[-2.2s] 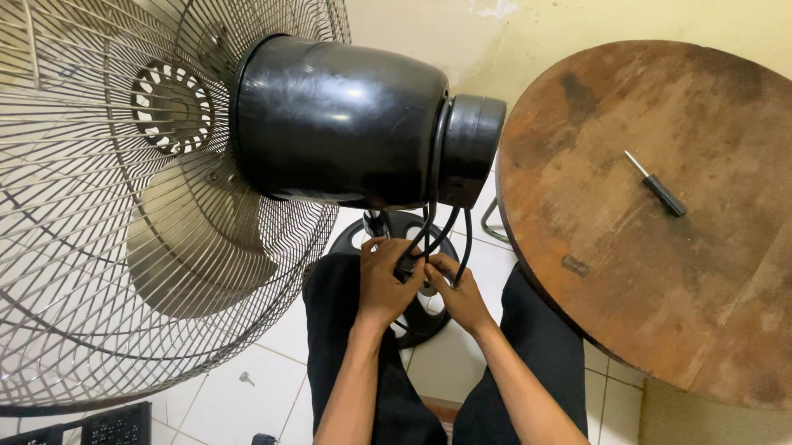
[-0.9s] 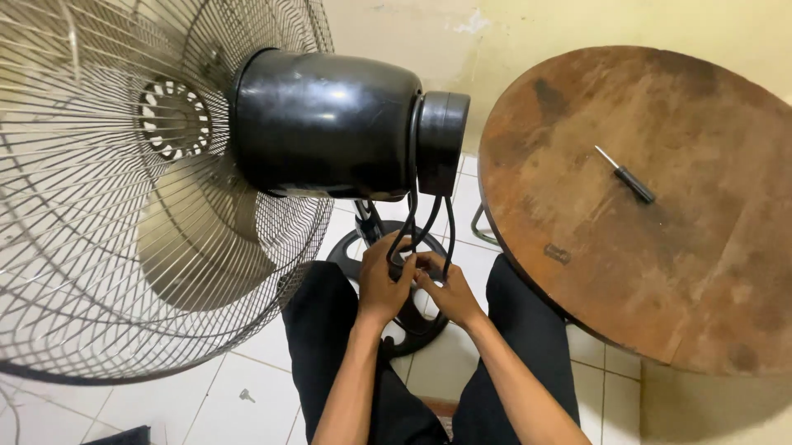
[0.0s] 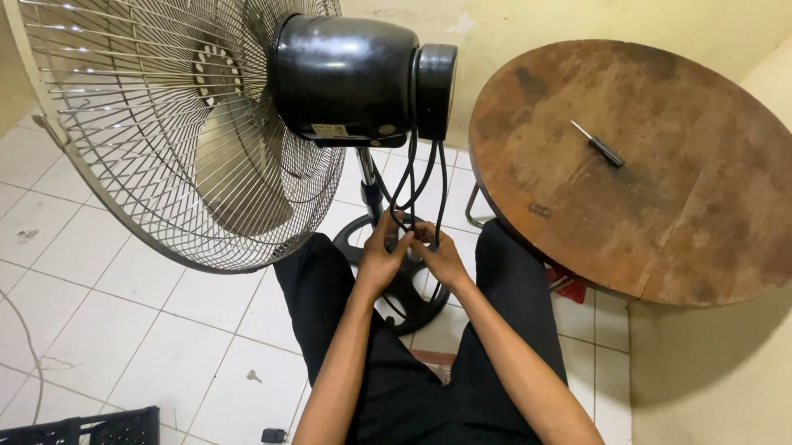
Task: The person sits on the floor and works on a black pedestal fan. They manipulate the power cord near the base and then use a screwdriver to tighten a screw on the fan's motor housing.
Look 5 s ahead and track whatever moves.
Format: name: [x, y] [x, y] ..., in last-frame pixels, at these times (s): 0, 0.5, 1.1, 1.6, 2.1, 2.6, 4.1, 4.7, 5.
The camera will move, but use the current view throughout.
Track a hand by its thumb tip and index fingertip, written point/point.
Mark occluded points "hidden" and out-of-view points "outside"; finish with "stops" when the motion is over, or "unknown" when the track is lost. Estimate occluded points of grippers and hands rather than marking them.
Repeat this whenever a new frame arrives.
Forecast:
black pedestal fan: [342, 82] [342, 82] [342, 82] [345, 99] [347, 104] [341, 104] [341, 116] stops
black power cord: [415, 194] [414, 200] [408, 194] [408, 205] stops
left hand: [411, 236]/[397, 209] [404, 233]/[402, 217] [404, 231]/[398, 215] [372, 203]/[353, 187] [379, 188]/[375, 180] [387, 199]/[362, 183] [371, 210]/[395, 202] [391, 205]/[391, 202] [391, 211]/[390, 203]
right hand: [411, 242]/[410, 231] [404, 247]/[401, 234] [404, 209]/[399, 201] [405, 217]/[400, 212] [395, 228]/[392, 225] [401, 222]/[402, 197] [398, 228]/[400, 221] [397, 223]/[397, 204] [395, 226]/[397, 204]

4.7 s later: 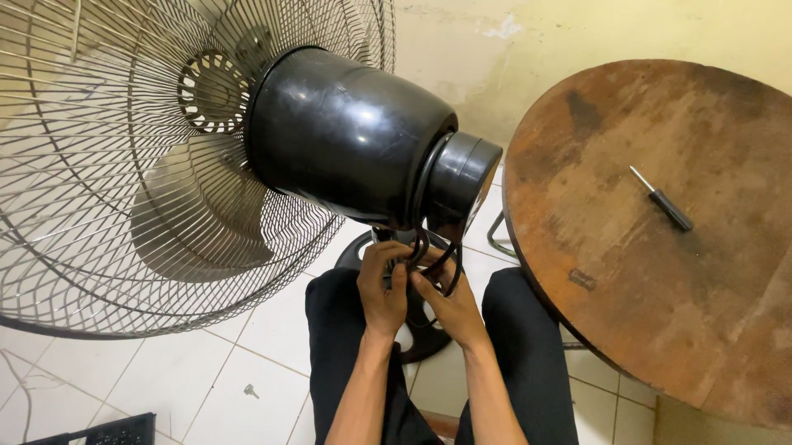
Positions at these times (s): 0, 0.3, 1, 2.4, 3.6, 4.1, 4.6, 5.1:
left hand: [406, 262]/[407, 251] [405, 262]/[405, 250] [420, 258]/[419, 245] [419, 258]/[417, 247] [430, 263]/[420, 247] [429, 262]/[412, 239] [436, 270]/[432, 260] [443, 273]/[435, 261]
right hand: [413, 277]/[414, 248] [409, 281]/[414, 248] [422, 267]/[418, 254] [419, 274]/[417, 258] [430, 271]/[426, 258] [437, 267]/[434, 259] [445, 264]/[445, 256] [452, 262]/[451, 255]

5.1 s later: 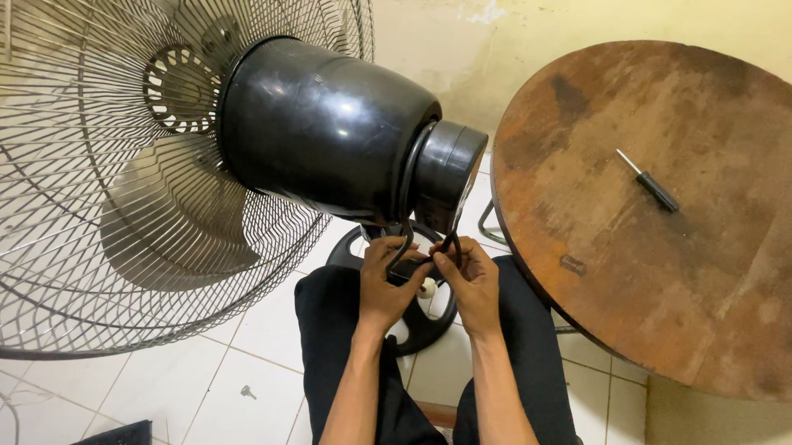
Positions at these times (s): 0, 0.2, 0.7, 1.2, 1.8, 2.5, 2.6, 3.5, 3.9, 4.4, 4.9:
right hand: [438, 256]/[438, 249] [484, 242]/[462, 224] [469, 205]/[466, 204] [447, 241]/[448, 239] [434, 255]/[438, 255] [428, 262]/[429, 251] [429, 263]/[428, 251] [424, 263]/[424, 252] [423, 266]/[424, 254] [428, 262]/[427, 253] [430, 260]/[429, 251]

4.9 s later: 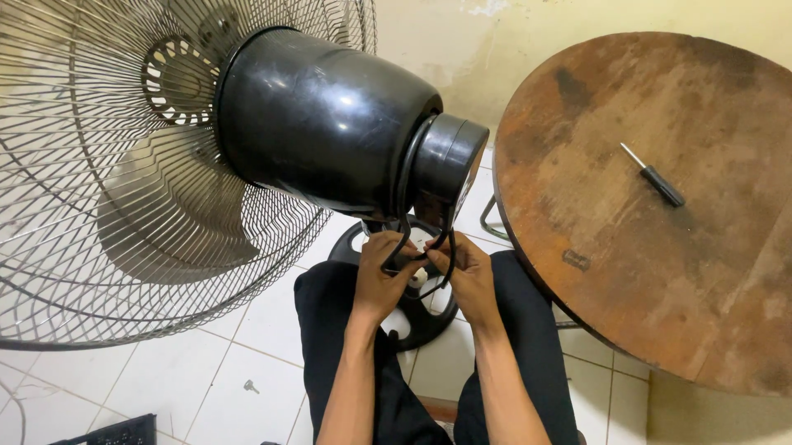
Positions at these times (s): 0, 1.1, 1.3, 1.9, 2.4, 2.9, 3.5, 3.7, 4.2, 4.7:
left hand: [425, 263]/[415, 255] [425, 260]/[413, 251] [423, 263]/[413, 250] [424, 261]/[416, 252] [422, 259]/[414, 250] [417, 259]/[413, 252] [412, 260]/[403, 241] [405, 256]/[401, 242] [418, 261]/[415, 251] [426, 264]/[420, 255]
right hand: [430, 253]/[428, 244] [427, 258]/[427, 248] [427, 254]/[428, 246] [433, 253]/[434, 243] [426, 260]/[427, 243] [418, 261]/[421, 250] [420, 259]/[423, 250] [421, 262]/[425, 251] [431, 255]/[431, 246] [450, 242]/[448, 240]

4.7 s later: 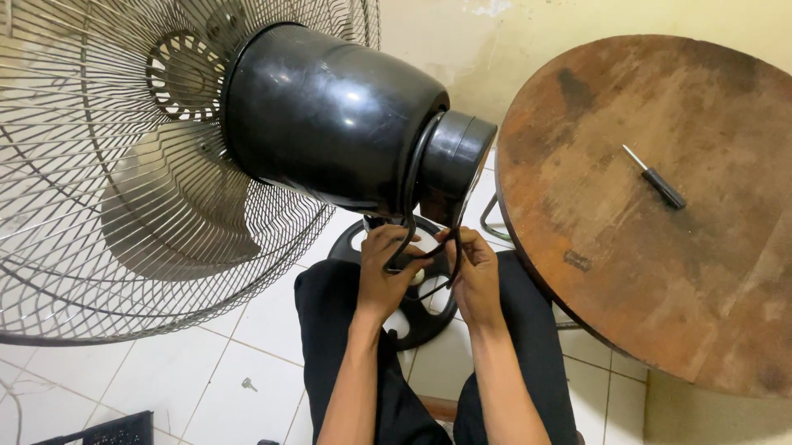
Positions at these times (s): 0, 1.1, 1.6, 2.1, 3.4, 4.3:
black pedestal fan: [330, 117] [330, 117] [330, 117] [330, 117] [322, 105] [312, 119]
black power cord: [427, 252] [425, 253] [416, 258] [416, 263] [433, 353] [433, 353]
left hand: [427, 264]/[421, 254] [432, 261]/[426, 251] [425, 270]/[415, 251] [395, 273]/[426, 251] [479, 194]/[458, 118] [394, 256]/[412, 189]
right hand: [451, 242]/[449, 240] [454, 239]/[446, 228] [471, 235]/[449, 221] [462, 241]/[448, 229] [644, 184]/[712, 143] [657, 191]/[668, 184]

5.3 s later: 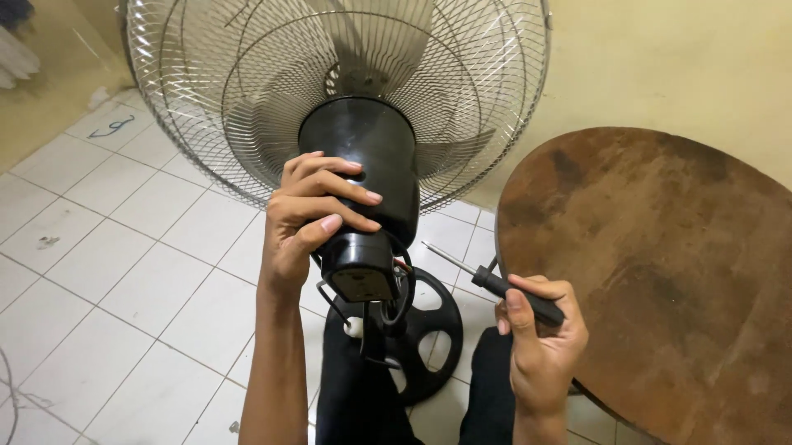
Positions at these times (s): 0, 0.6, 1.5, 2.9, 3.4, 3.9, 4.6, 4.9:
black-handled screwdriver: [497, 286] [454, 296] [462, 294] [460, 286] [484, 295] [469, 290] [472, 302] [471, 300]
left hand: [338, 232]/[370, 220] [382, 253]/[383, 217] [418, 245]/[400, 218] [429, 249]/[407, 219] [424, 252]/[406, 225] [408, 256]/[397, 227] [409, 250]/[394, 223] [409, 249]/[394, 220]
right hand: [511, 293]/[515, 286] [466, 320]/[472, 307] [467, 322]/[474, 301] [462, 310]/[473, 298] [493, 322]/[502, 310] [477, 314]/[487, 308] [496, 327]/[504, 319] [493, 325]/[501, 315]

